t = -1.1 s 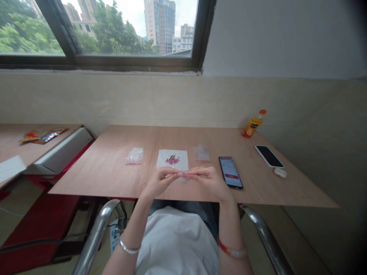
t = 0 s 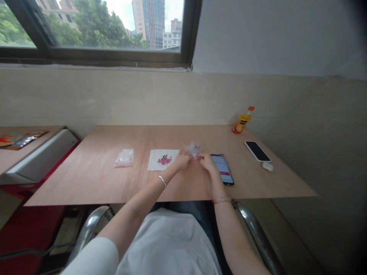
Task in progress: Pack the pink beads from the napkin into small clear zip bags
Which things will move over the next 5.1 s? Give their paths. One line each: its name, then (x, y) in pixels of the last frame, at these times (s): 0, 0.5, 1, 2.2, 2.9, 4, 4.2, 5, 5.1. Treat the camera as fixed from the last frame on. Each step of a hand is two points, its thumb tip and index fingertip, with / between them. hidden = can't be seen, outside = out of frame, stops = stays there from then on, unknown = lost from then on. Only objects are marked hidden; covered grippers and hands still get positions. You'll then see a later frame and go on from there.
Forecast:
small clear zip bag: (124, 157) (124, 157) (124, 158) (158, 144) (161, 163) (159, 173) (158, 174) (155, 175) (154, 175)
left hand: (189, 161)/(194, 160) (181, 157)/(187, 154) (122, 160)/(124, 154) (163, 153)/(162, 157) (165, 165)/(167, 164) (173, 185)/(168, 162) (173, 188)/(167, 161) (170, 183)/(164, 161) (170, 183)/(164, 161)
right hand: (199, 160)/(194, 158) (200, 159)/(195, 156) (167, 157)/(161, 156) (163, 152)/(163, 144) (168, 160)/(163, 156) (167, 163)/(165, 171) (167, 162)/(165, 171) (167, 161)/(167, 165) (166, 163)/(166, 164)

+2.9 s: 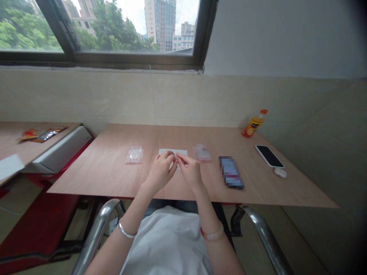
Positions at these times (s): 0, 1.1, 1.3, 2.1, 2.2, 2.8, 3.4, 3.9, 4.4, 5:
small clear zip bag: (174, 159) (173, 168) (173, 168) (170, 168) (169, 169) (161, 166) (156, 168) (158, 169) (162, 165) (163, 164)
left hand: (176, 162)/(177, 162) (183, 182)/(179, 160) (183, 185)/(178, 159) (180, 180)/(175, 158) (180, 180)/(175, 158) (171, 173)/(166, 157) (165, 176)/(160, 157) (166, 176)/(162, 159) (169, 171)/(165, 158) (170, 173)/(166, 155)
right hand: (179, 158)/(173, 154) (178, 160)/(175, 168) (178, 160)/(175, 168) (178, 158)/(178, 162) (177, 160)/(177, 161) (176, 157)/(176, 157) (171, 164)/(170, 164) (171, 164)/(170, 165) (164, 159)/(163, 160) (182, 157)/(177, 154)

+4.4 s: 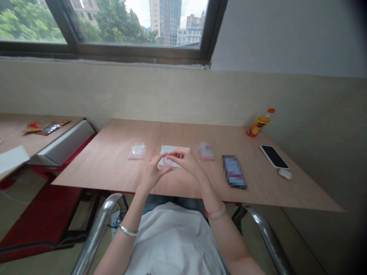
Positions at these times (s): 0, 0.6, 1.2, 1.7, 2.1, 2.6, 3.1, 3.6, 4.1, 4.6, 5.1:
right hand: (168, 156)/(167, 157) (185, 154)/(180, 151) (184, 150)/(184, 151) (172, 154)/(172, 151) (184, 152)/(181, 150) (182, 157)/(180, 156) (182, 146)/(184, 146) (175, 154)/(172, 149) (183, 157)/(180, 152) (179, 160)/(179, 157) (183, 159)/(182, 158)

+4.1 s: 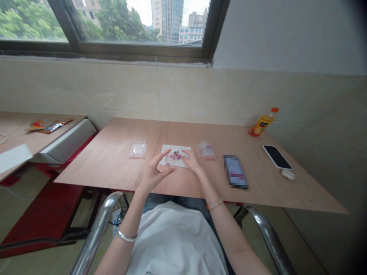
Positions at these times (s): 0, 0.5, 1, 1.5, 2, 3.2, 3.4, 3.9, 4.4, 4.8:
right hand: (183, 156)/(181, 151) (180, 159)/(180, 157) (184, 158)/(182, 157) (185, 151)/(186, 152) (176, 154)/(174, 149) (180, 159)/(178, 159) (179, 160)/(178, 159) (188, 146)/(187, 146) (181, 155)/(178, 154) (182, 154)/(181, 153)

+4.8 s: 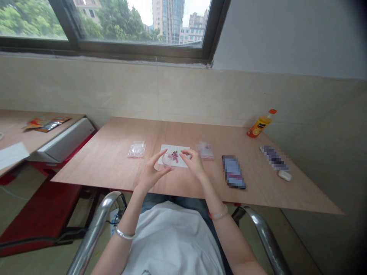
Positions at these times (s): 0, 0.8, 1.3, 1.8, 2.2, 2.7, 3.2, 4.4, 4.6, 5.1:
small clear zip bag: (167, 160) (164, 161) (162, 158) (164, 159) (165, 159) (171, 161) (171, 161) (179, 173) (179, 172) (180, 177)
left hand: (172, 168)/(167, 151) (169, 168)/(164, 152) (169, 165)/(165, 149) (170, 167)/(166, 150) (171, 167)/(166, 150) (176, 167)/(171, 152) (176, 168)/(171, 154) (172, 162)/(172, 164) (172, 161)/(172, 163) (177, 167)/(178, 168)
right hand: (181, 154)/(180, 153) (178, 155)/(178, 155) (181, 155)/(180, 153) (182, 160)/(180, 159) (181, 154)/(181, 151) (175, 159)/(173, 156) (175, 166)/(174, 169) (190, 165)/(193, 160) (190, 166)/(190, 156) (190, 169)/(189, 156)

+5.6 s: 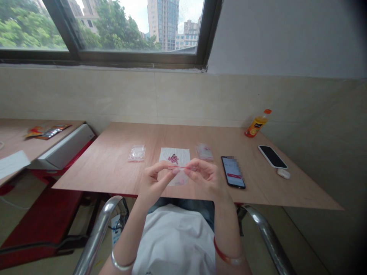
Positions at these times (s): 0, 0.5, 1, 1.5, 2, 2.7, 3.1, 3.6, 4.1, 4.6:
small clear zip bag: (180, 176) (181, 176) (184, 179) (182, 179) (182, 179) (185, 179) (185, 179) (186, 188) (181, 185) (183, 185)
left hand: (177, 171)/(177, 171) (179, 173)/(180, 173) (181, 174)/(181, 174) (178, 172)/(178, 173) (179, 172)/(179, 172) (183, 172)/(181, 175) (182, 173)/(180, 175) (183, 175)/(184, 178) (180, 171)/(179, 175) (184, 171)/(182, 176)
right hand: (186, 171)/(185, 172) (186, 172)/(185, 174) (188, 172)/(187, 174) (187, 172)/(185, 175) (185, 172)/(185, 175) (189, 174)/(199, 179) (191, 176)/(194, 177) (183, 176)/(187, 179) (184, 175)/(180, 179) (191, 179)/(189, 179)

